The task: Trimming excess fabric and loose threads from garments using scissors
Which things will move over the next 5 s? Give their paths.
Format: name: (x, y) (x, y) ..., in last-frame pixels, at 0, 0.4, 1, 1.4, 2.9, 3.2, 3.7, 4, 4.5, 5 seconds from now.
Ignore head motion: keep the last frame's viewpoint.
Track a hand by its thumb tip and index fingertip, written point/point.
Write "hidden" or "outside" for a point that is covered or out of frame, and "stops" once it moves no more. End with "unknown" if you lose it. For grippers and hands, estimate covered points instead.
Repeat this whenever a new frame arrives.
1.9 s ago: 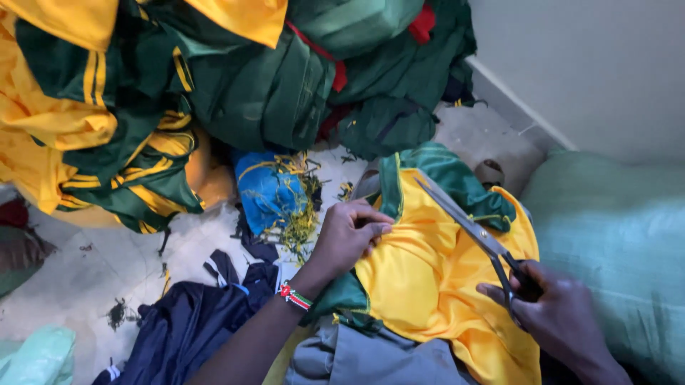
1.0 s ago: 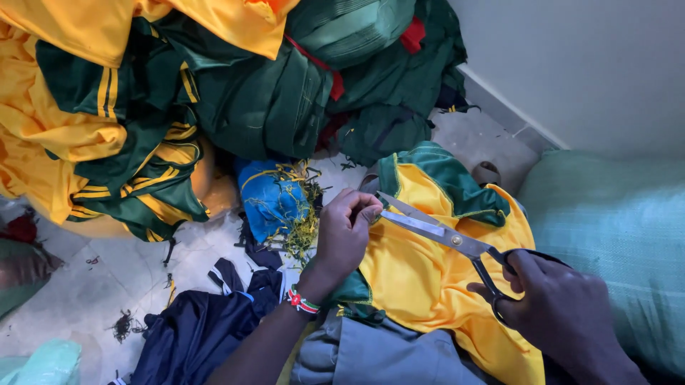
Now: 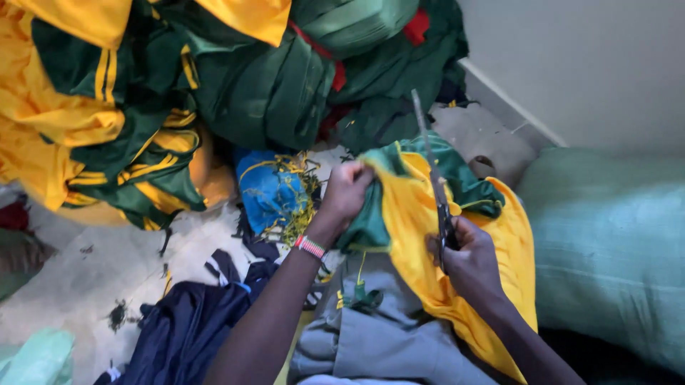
large black-handled scissors: (439, 192) (480, 175) (480, 178) (454, 163) (473, 263) (587, 271) (586, 319) (528, 229) (498, 190) (546, 207)
yellow jersey with green sleeves and collar: (439, 225) (477, 218) (457, 211) (465, 218) (460, 225) (477, 229) (444, 256) (435, 258) (420, 250) (442, 248)
left hand: (376, 171)/(379, 181) (408, 127)/(398, 119) (394, 150)/(398, 161) (433, 238)/(416, 230) (363, 144)/(373, 151) (358, 148)/(355, 139) (312, 206)/(316, 201) (422, 215)/(415, 191) (318, 175)/(323, 192) (397, 197)/(405, 178)
right hand: (420, 243)/(435, 243) (452, 212)/(463, 227) (447, 214)/(465, 228) (421, 209)/(438, 200) (466, 327)/(492, 326) (566, 338)/(584, 318) (571, 377)/(571, 363) (498, 262)/(503, 255) (460, 229)/(477, 233) (503, 240)/(526, 249)

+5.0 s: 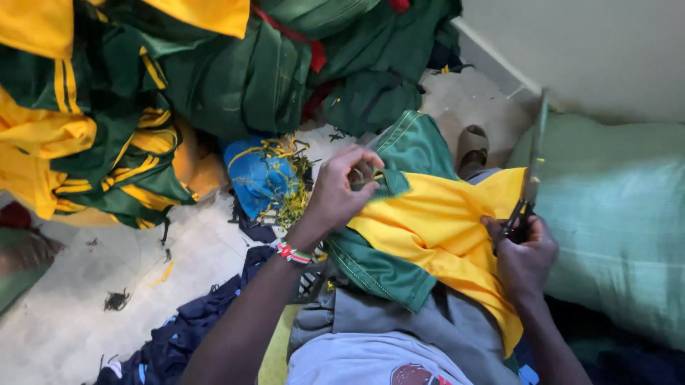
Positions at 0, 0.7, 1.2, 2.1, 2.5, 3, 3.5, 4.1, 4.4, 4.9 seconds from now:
large black-handled scissors: (531, 184) (508, 167) (498, 161) (476, 203) (470, 195) (474, 206) (452, 159) (422, 90) (446, 102) (450, 177)
yellow jersey with green sleeves and collar: (428, 230) (441, 212) (434, 207) (439, 216) (440, 215) (438, 216) (428, 209) (426, 203) (435, 206) (451, 216)
left hand: (375, 187)/(381, 168) (386, 121)/(398, 113) (418, 170)/(398, 163) (395, 165)/(398, 170) (397, 172)/(399, 172) (377, 164)/(379, 161) (316, 176)/(300, 182) (361, 180)/(338, 115) (371, 150)/(363, 119) (399, 178)/(401, 159)
right hand: (488, 220)/(511, 228) (481, 213)/(501, 225) (472, 209)/(493, 213) (484, 261)/(524, 243) (489, 241)/(526, 223) (489, 264)/(535, 248) (450, 215)/(484, 210) (404, 149)/(438, 144) (450, 165)/(462, 158) (468, 224)/(488, 218)

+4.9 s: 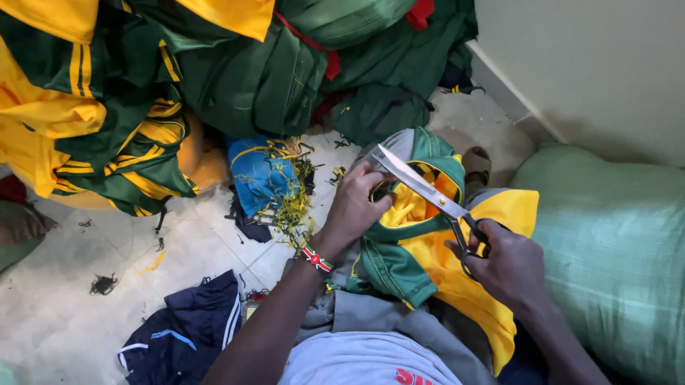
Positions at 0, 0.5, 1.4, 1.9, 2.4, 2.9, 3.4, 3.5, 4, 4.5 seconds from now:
large black-handled scissors: (442, 202) (462, 224) (451, 228) (487, 177) (560, 75) (447, 194) (457, 209) (460, 214) (449, 226) (474, 236)
yellow jersey with green sleeves and collar: (439, 241) (439, 245) (436, 245) (438, 239) (458, 206) (443, 226) stops
left hand: (392, 199)/(396, 181) (376, 191)/(384, 190) (362, 182)/(367, 180) (253, 132)/(252, 157) (353, 140)/(359, 148) (356, 208)/(353, 162) (393, 198)/(388, 199) (383, 197)/(382, 200) (375, 205)/(377, 208) (391, 203)/(410, 190)
right hand: (455, 250)/(475, 246) (480, 270)/(514, 255) (460, 293)/(505, 278) (479, 238)/(510, 231) (523, 143)/(543, 137) (452, 245)/(462, 239) (473, 264)/(483, 252) (471, 265)/(494, 258) (475, 267)/(497, 258) (470, 288)/(501, 287)

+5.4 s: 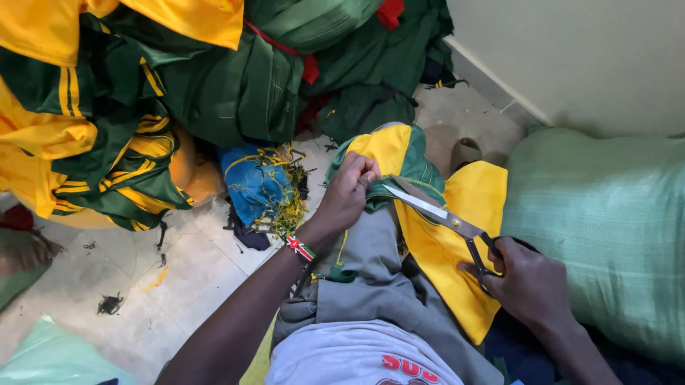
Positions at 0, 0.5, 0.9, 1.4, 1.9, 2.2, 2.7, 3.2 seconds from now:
large black-handled scissors: (456, 224) (475, 216) (479, 221) (482, 227) (495, 238) (481, 230) (466, 210) (493, 178)
yellow jersey with green sleeves and collar: (430, 214) (428, 220) (440, 229) (446, 231) (438, 223) stops
left hand: (371, 175)/(376, 178) (288, 169)/(282, 145) (439, 206)/(425, 185) (424, 183)/(431, 182) (391, 152)/(391, 153) (289, 133)/(285, 129) (386, 156)/(386, 157) (397, 136)/(387, 123)
right hand: (466, 269)/(503, 264) (473, 262)/(497, 261) (463, 268)/(488, 273) (467, 274)/(491, 277) (484, 289)/(517, 296) (475, 283)/(509, 283) (459, 262)/(484, 265) (470, 221)/(490, 232)

